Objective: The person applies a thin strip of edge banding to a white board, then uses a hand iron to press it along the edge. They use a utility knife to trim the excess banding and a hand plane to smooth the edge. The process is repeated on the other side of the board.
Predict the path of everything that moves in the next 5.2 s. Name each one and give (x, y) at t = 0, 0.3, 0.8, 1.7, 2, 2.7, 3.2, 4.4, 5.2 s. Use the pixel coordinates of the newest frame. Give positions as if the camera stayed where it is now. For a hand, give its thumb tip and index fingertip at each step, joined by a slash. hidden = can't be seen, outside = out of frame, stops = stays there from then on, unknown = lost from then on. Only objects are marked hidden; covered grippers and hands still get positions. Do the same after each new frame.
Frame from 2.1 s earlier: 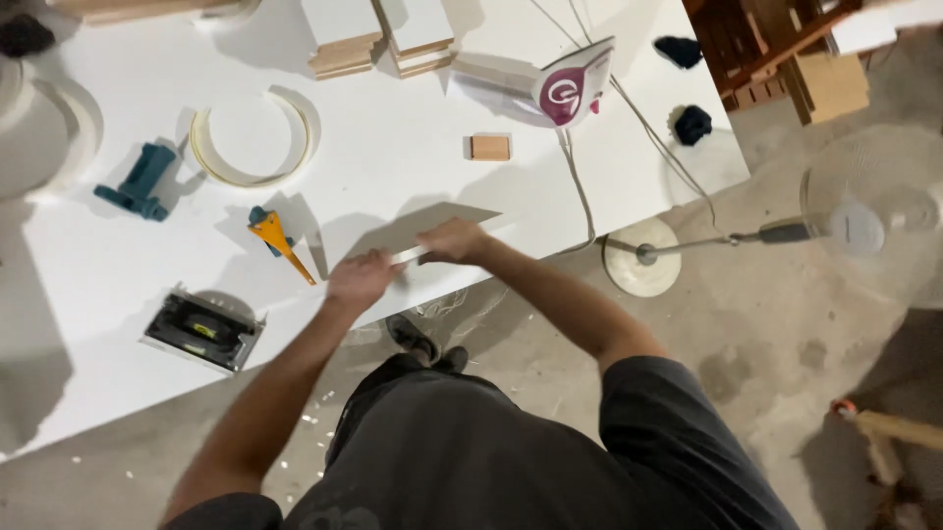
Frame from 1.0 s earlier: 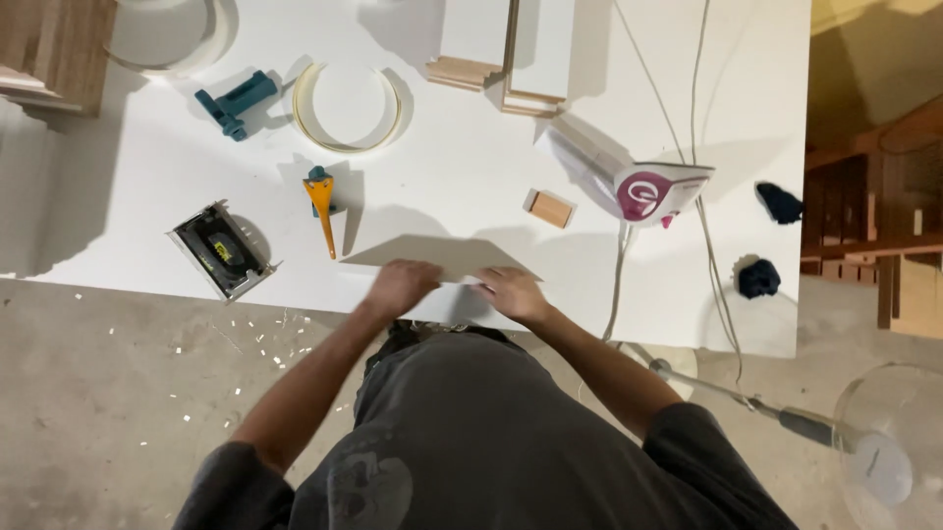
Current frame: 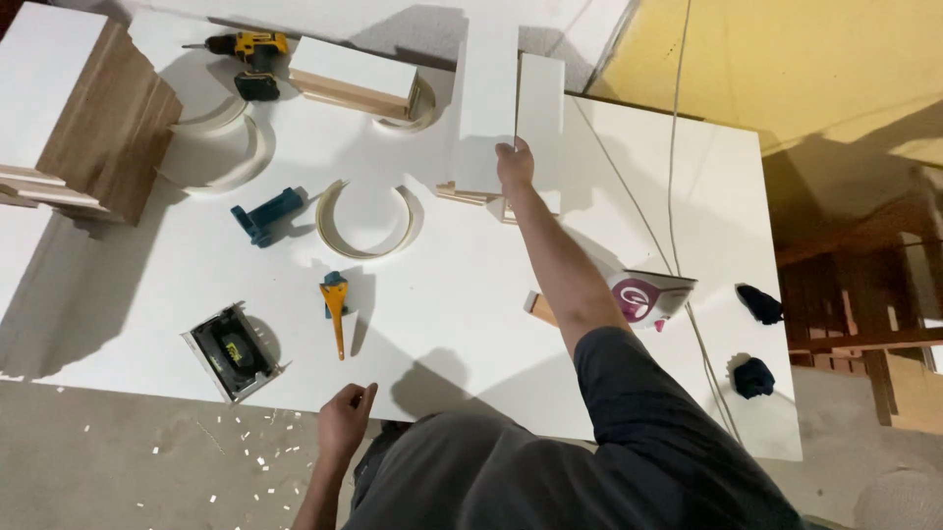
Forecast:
white board with banded edge: (488, 103) (486, 99) (480, 138) stops
white board with raw edge: (542, 125) (542, 125) (544, 133) (507, 223) (415, 245) (474, 235) (479, 223) (422, 326) (429, 320)
orange scraper: (336, 312) (336, 312) (336, 312) (336, 312) (336, 312) (336, 312) (336, 312) (336, 312) (302, 317)
left hand: (374, 389)/(367, 409) (378, 379)/(372, 395) (391, 369)/(387, 379) (440, 283)/(440, 268) (433, 266)/(452, 283) (453, 259)/(439, 263) (448, 282)/(445, 281) (333, 345)/(331, 333) (324, 362)/(322, 348)
right hand: (499, 144)/(517, 139) (498, 150)/(515, 145) (535, 171)/(556, 188) (522, 301)/(524, 324) (475, 366)/(460, 371) (465, 364)/(480, 327) (492, 314)/(496, 296) (456, 320)/(458, 308) (340, 374)/(314, 344)

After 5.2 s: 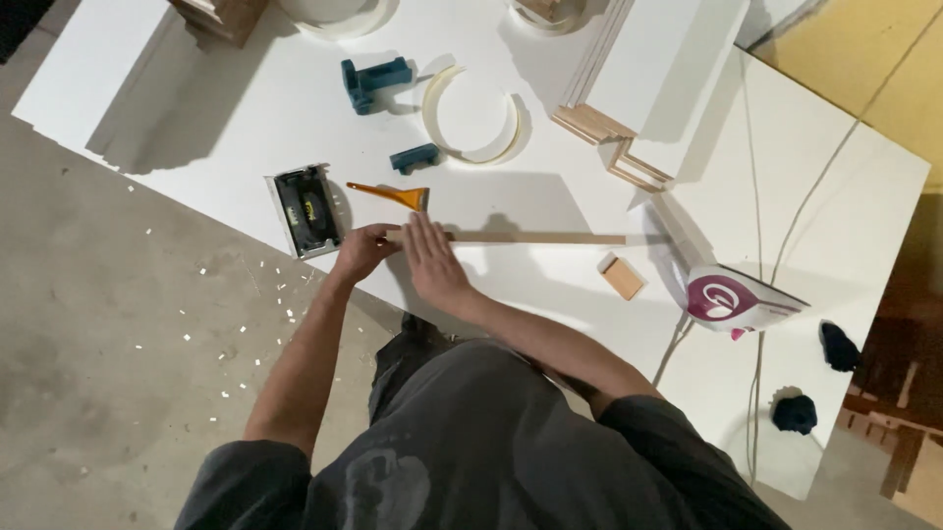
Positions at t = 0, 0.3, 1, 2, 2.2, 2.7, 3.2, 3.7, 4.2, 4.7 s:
white edge banding strip: hidden hidden (495, 103) (570, 250) (561, 254) (547, 263) (535, 257) (529, 255) (540, 262) (591, 262)
left hand: (398, 245)/(399, 231) (400, 248)/(402, 230) (400, 244)/(388, 196) (396, 233)/(389, 225) (391, 235)/(388, 227) (380, 237)/(373, 225) (375, 233)/(370, 222) (371, 230)/(367, 224) (549, 259)/(551, 254) (639, 208)/(634, 203)
right hand: (416, 263)/(402, 226) (434, 178)/(435, 174) (476, 161)/(486, 162) (629, 235)/(629, 228) (621, 240)/(622, 233) (610, 256)/(608, 252) (606, 253)/(604, 248) (605, 252)/(603, 247) (602, 251)/(603, 245) (696, 319)/(709, 328)

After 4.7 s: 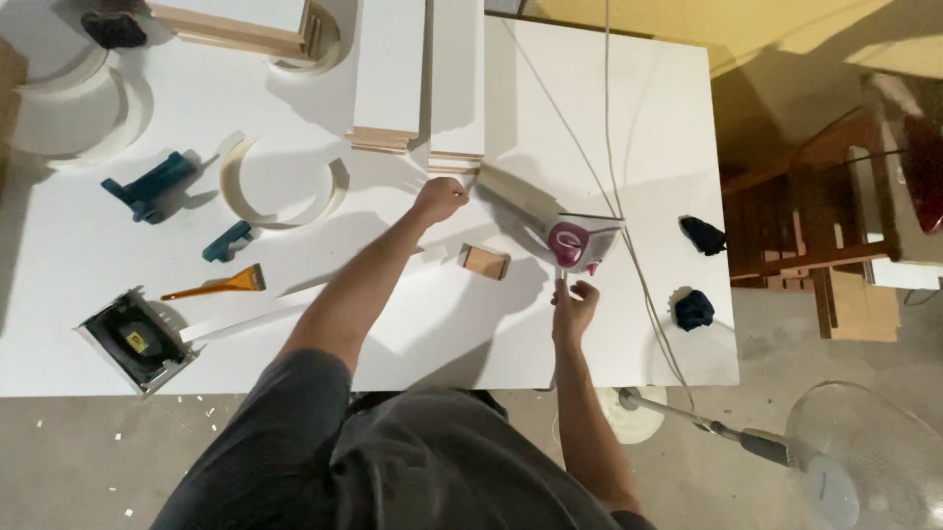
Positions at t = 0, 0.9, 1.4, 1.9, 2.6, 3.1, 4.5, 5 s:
purple and white clothes iron: (579, 241) (579, 241) (579, 241) (579, 241) (579, 241) (579, 241) (545, 238) (448, 267)
folded printed paper sheet: (511, 209) (419, 234) (370, 290) (389, 280) (358, 293) (390, 283) stops
left hand: (468, 197)/(465, 194) (343, 241)/(342, 231) (306, 306)/(299, 300) (361, 290)/(367, 291) (302, 311)/(309, 310) (369, 295)/(370, 288) (363, 283)/(363, 293) (366, 288)/(368, 293)
right hand: (557, 275)/(576, 277) (522, 291)/(519, 291) (425, 281)/(434, 289) (417, 297)/(419, 290) (428, 269)/(427, 269) (431, 270)/(430, 267) (538, 249)/(561, 241) (434, 260)/(467, 251)

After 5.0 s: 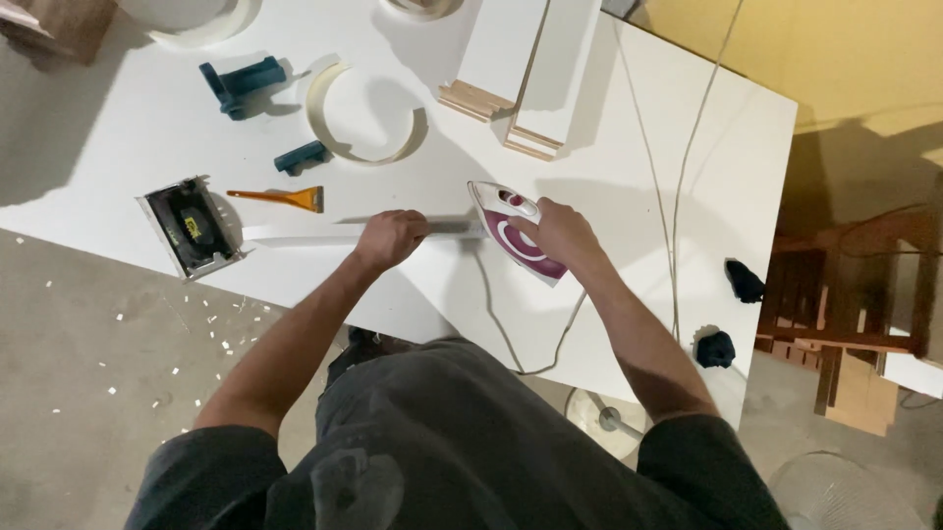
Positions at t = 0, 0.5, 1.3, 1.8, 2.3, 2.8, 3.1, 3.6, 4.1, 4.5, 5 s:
purple and white clothes iron: (517, 231) (484, 227) (395, 228) (452, 226) (520, 227) (465, 233) (424, 233) (401, 231) (330, 231) (293, 229) (271, 225)
folded printed paper sheet: (449, 230) (427, 229) (390, 236) (390, 236) (390, 236) (390, 236) (390, 236) (362, 239) (286, 237) (238, 236) (216, 232)
left hand: (423, 233)/(422, 238) (412, 237)/(416, 237) (333, 241)/(334, 237) (332, 240)/(332, 235) (331, 238)/(332, 234) (332, 241)/(331, 236) (338, 241)/(335, 234) (371, 245)/(365, 246) (309, 245)/(304, 246) (269, 247)/(265, 250) (257, 243)/(256, 246)
right hand: (509, 220)/(537, 222) (473, 218)/(503, 208) (380, 224)/(418, 215) (439, 223)/(473, 213) (510, 221)/(539, 214) (451, 231)/(482, 216) (412, 229)/(442, 212) (383, 227)/(418, 212) (305, 230)/(350, 216) (266, 228)/(316, 214) (244, 226)/(297, 213)

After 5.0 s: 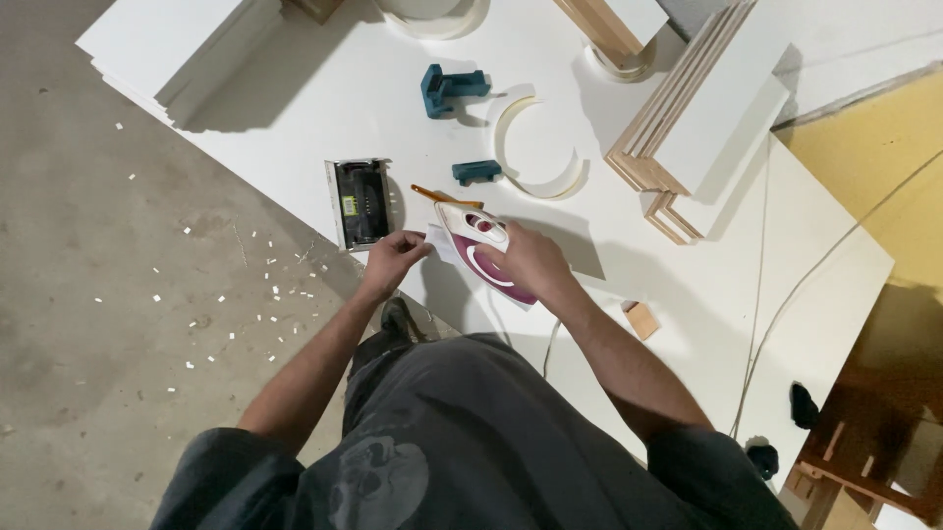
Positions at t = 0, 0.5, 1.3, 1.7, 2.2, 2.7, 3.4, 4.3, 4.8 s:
purple and white clothes iron: (486, 250) (457, 242) (507, 256) (469, 245) (489, 249) (515, 258) (474, 246) (462, 244) (526, 259)
folded printed paper sheet: (441, 241) (426, 246) (453, 249) (433, 248) (444, 248) (461, 251) (430, 243) (417, 241) (487, 263)
left hand: (431, 246)/(425, 246) (420, 248)/(422, 244) (415, 247)/(423, 240) (417, 248)/(425, 239) (414, 248)/(422, 239) (414, 249)/(423, 241) (418, 241)/(415, 249) (411, 247)/(410, 259) (468, 262)/(466, 271)
right hand: (469, 246)/(505, 244) (440, 238)/(476, 234) (492, 250)/(527, 245) (454, 241)/(488, 234) (476, 246)/(510, 238) (504, 256)/(538, 251) (457, 245)/(494, 241) (446, 242)/(479, 234) (513, 263)/(540, 253)

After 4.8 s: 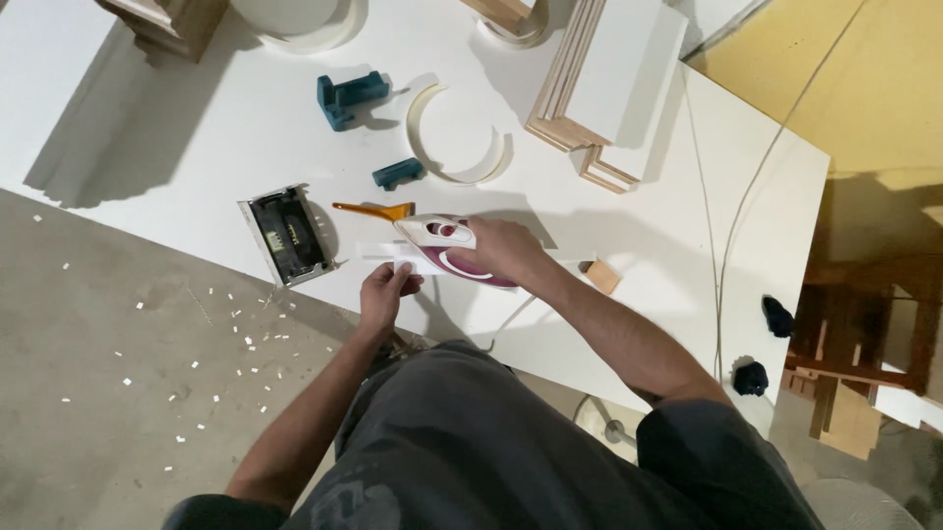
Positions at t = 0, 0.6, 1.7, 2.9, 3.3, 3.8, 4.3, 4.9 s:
white board with raw edge: (557, 262) (557, 262) (557, 262) (557, 262) (557, 262) (557, 262) (557, 262) (491, 260)
purple and white clothes iron: (455, 247) (527, 256) (618, 264) (549, 264) (655, 258) (732, 270) (681, 278) (719, 284)
folded printed paper sheet: (415, 261) (480, 267) (557, 268) (489, 261) (599, 263) (641, 259) (637, 246) (637, 246)
small wooden block: (603, 277) (603, 277) (603, 277) (603, 277) (603, 277) (603, 277) (603, 277) (611, 257)
left hand: (407, 264)/(410, 273) (469, 269)/(469, 276) (541, 268)/(536, 272) (486, 272)/(479, 277) (581, 264)/(577, 270) (606, 248)/(600, 254) (577, 297)/(567, 293) (390, 268)/(345, 240)
right hand: (442, 254)/(470, 238) (518, 260)/(540, 242) (613, 266)/(628, 248) (538, 266)/(559, 251) (658, 259)/(674, 257) (713, 287)/(724, 295) (661, 298)/(675, 303) (611, 271)/(609, 241)

